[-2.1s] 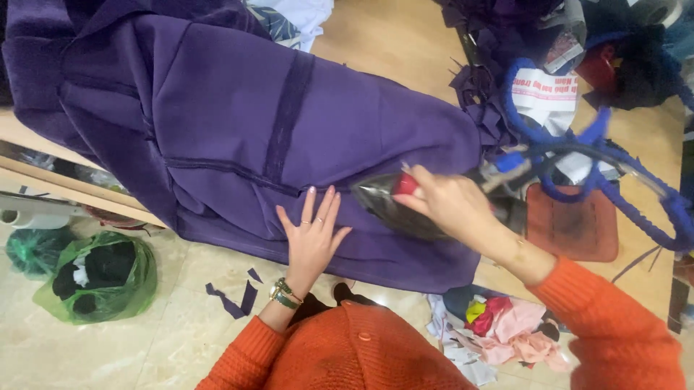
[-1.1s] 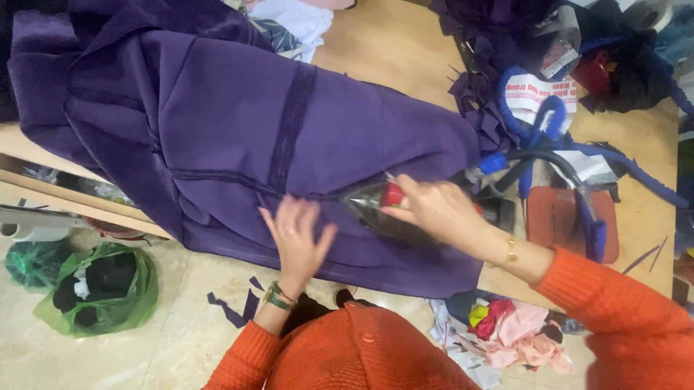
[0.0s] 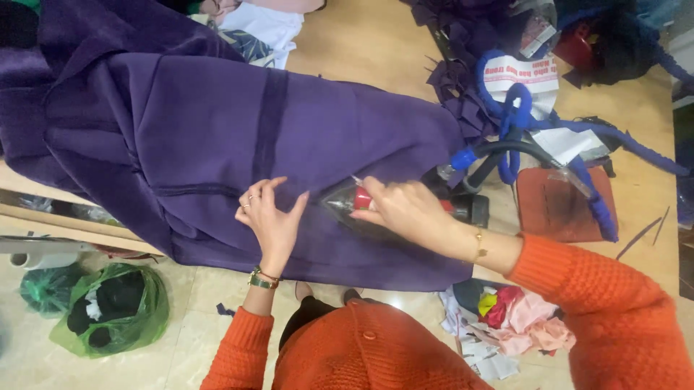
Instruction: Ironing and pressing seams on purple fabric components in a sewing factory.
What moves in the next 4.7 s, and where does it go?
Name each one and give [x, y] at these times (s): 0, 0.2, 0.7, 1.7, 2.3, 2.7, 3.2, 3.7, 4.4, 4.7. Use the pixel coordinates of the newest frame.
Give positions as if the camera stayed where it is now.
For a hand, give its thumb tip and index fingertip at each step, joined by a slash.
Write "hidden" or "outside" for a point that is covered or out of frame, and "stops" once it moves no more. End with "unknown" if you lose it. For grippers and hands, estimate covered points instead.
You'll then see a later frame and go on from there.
steam iron with red handle: [390, 209] [406, 211] [586, 249] [570, 216] stops
purple seamed garment with white interfacing: [271, 165] [270, 161] [277, 168] [273, 177] [320, 170] [333, 172] [332, 174] [330, 177] [326, 170] [328, 177]
left hand: [307, 195]/[286, 183] [300, 193]/[285, 182] [384, 236]/[380, 199] [343, 265]/[337, 242] [421, 271]/[420, 270] [373, 213]/[373, 203] [319, 168]/[306, 149] [299, 158]/[287, 157] [343, 245]/[347, 202] [329, 244]/[340, 224]
right hand: [357, 217]/[374, 193] [374, 222]/[388, 197] [566, 215]/[570, 221] [450, 159]/[459, 147] [524, 107]/[532, 112] [461, 143]/[467, 124] [422, 156]/[431, 129] [403, 123]/[408, 118] [408, 254]/[425, 223] [435, 259]/[432, 255]

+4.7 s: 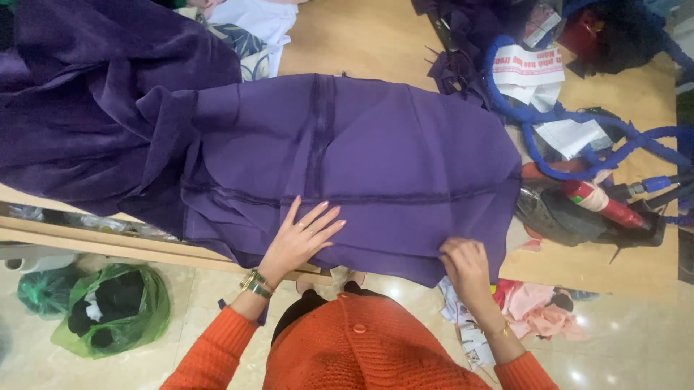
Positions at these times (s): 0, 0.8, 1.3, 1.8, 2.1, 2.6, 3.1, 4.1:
steam iron with red handle: [583, 211] [583, 211] [583, 211] [583, 211] [583, 211] [577, 208] [594, 229] [457, 248]
left hand: [334, 243]/[345, 222] [344, 219]/[345, 188] [373, 239]/[376, 203] [391, 245]/[401, 214] [398, 245]/[409, 215] [382, 245]/[382, 213] [339, 232]/[331, 202] [319, 213]/[313, 190]
right hand: [441, 253]/[438, 250] [374, 236]/[375, 202] [401, 239]/[403, 211] [427, 238]/[431, 213] [424, 236]/[432, 203] [566, 206]/[599, 181] [590, 211]/[615, 189] [437, 244]/[464, 226]

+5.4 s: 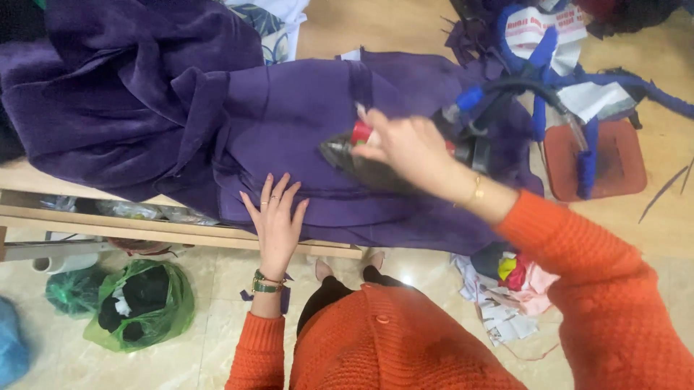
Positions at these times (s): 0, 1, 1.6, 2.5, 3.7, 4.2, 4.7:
steam iron with red handle: [390, 157] [441, 214] [420, 189] [613, 178] [610, 164] [615, 165] [616, 161]
purple seamed garment with white interfacing: [342, 141] [342, 141] [342, 141] [342, 141] [342, 141] [352, 160] [373, 165]
left hand: [308, 201]/[300, 188] [292, 197]/[289, 185] [274, 209]/[272, 196] [389, 216]/[387, 181] [351, 142]/[345, 114] [294, 82]/[292, 61] [329, 215]/[331, 200]
right hand: [357, 159]/[373, 133] [415, 229]/[432, 206] [393, 201]/[402, 167] [641, 146]/[637, 138] [629, 126]/[632, 118] [632, 201]/[686, 165] [440, 72]/[435, 56]

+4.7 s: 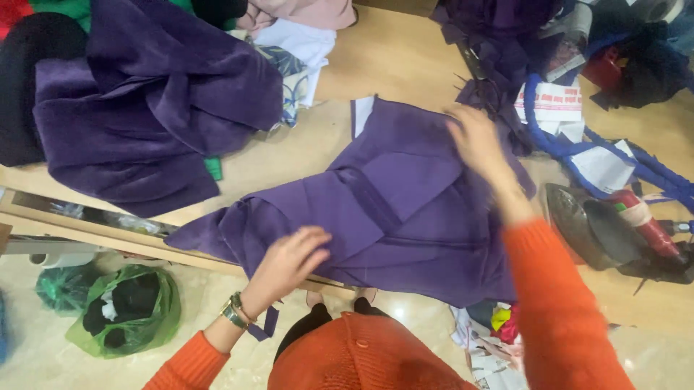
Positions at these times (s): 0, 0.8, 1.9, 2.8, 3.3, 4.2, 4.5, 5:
purple seamed garment with white interfacing: [374, 206] [366, 192] [464, 28] [365, 128] [364, 129] [359, 118] [353, 125] [353, 125]
left hand: [325, 253]/[329, 238] [317, 177]/[306, 184] [306, 36]/[320, 16] [370, 197]/[331, 198] [372, 214]/[358, 234] [444, 207]/[445, 175] [443, 203]/[444, 172] [433, 215]/[446, 204]
right hand: [447, 124]/[444, 110] [429, 84]/[433, 90] outside [442, 221]/[451, 217] [462, 221]/[479, 209] [469, 209]/[470, 184] [487, 213]/[491, 188] [461, 232]/[456, 212]

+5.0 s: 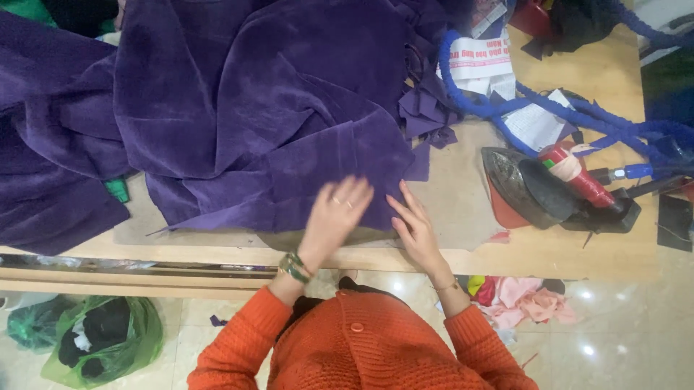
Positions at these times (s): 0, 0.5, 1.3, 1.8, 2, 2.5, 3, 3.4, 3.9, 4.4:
steam iron with red handle: [553, 190] [551, 187] [423, 220] [371, 211] [369, 211] [368, 211] [343, 220] [379, 219] [450, 238] [321, 224]
left hand: [362, 203]/[372, 190] [386, 241]/[384, 208] [352, 241]/[340, 206] [457, 277]/[447, 244] [459, 260]/[449, 233] [464, 250]/[464, 235] [311, 238]/[292, 214] [295, 214]/[281, 196] [279, 199]/[271, 202] [259, 203]/[257, 194]
right hand: [392, 217]/[385, 196] [536, 172]/[560, 153] [414, 216]/[434, 194] [368, 193]/[395, 176] [362, 195]/[389, 178] [370, 198]/[394, 179] [336, 214]/[358, 193] [373, 214]/[397, 193] [447, 232]/[470, 221] [308, 220]/[330, 196]

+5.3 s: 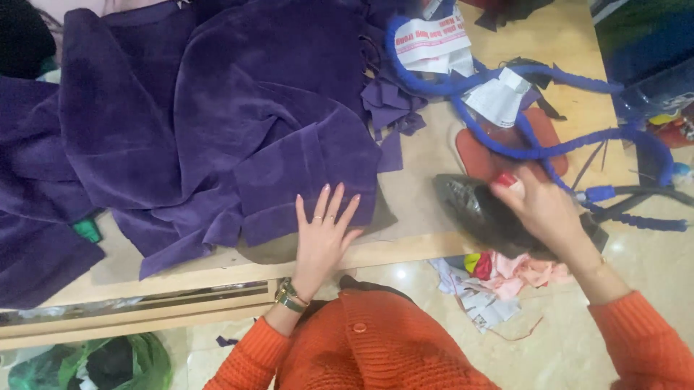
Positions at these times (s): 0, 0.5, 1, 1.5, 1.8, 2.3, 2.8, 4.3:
steam iron with red handle: [504, 214] [512, 160] stops
purple seamed garment with white interfacing: [222, 130] [221, 130] [222, 136] [226, 128] [215, 97] [219, 100] [233, 137] [233, 124]
left hand: [363, 232]/[358, 195] [333, 215]/[349, 200] [311, 201]/[301, 173] [260, 219]/[241, 186] [206, 170]/[191, 153] [93, 86]/[97, 98] [302, 191]/[304, 171] [349, 218]/[340, 180]
right hand: [494, 187]/[516, 181] [509, 123]/[525, 110] [340, 166]/[342, 164] [343, 145]/[343, 140] [320, 103]/[330, 103] [193, 213]/[190, 194] [385, 183]/[388, 162] [403, 170]/[400, 159]

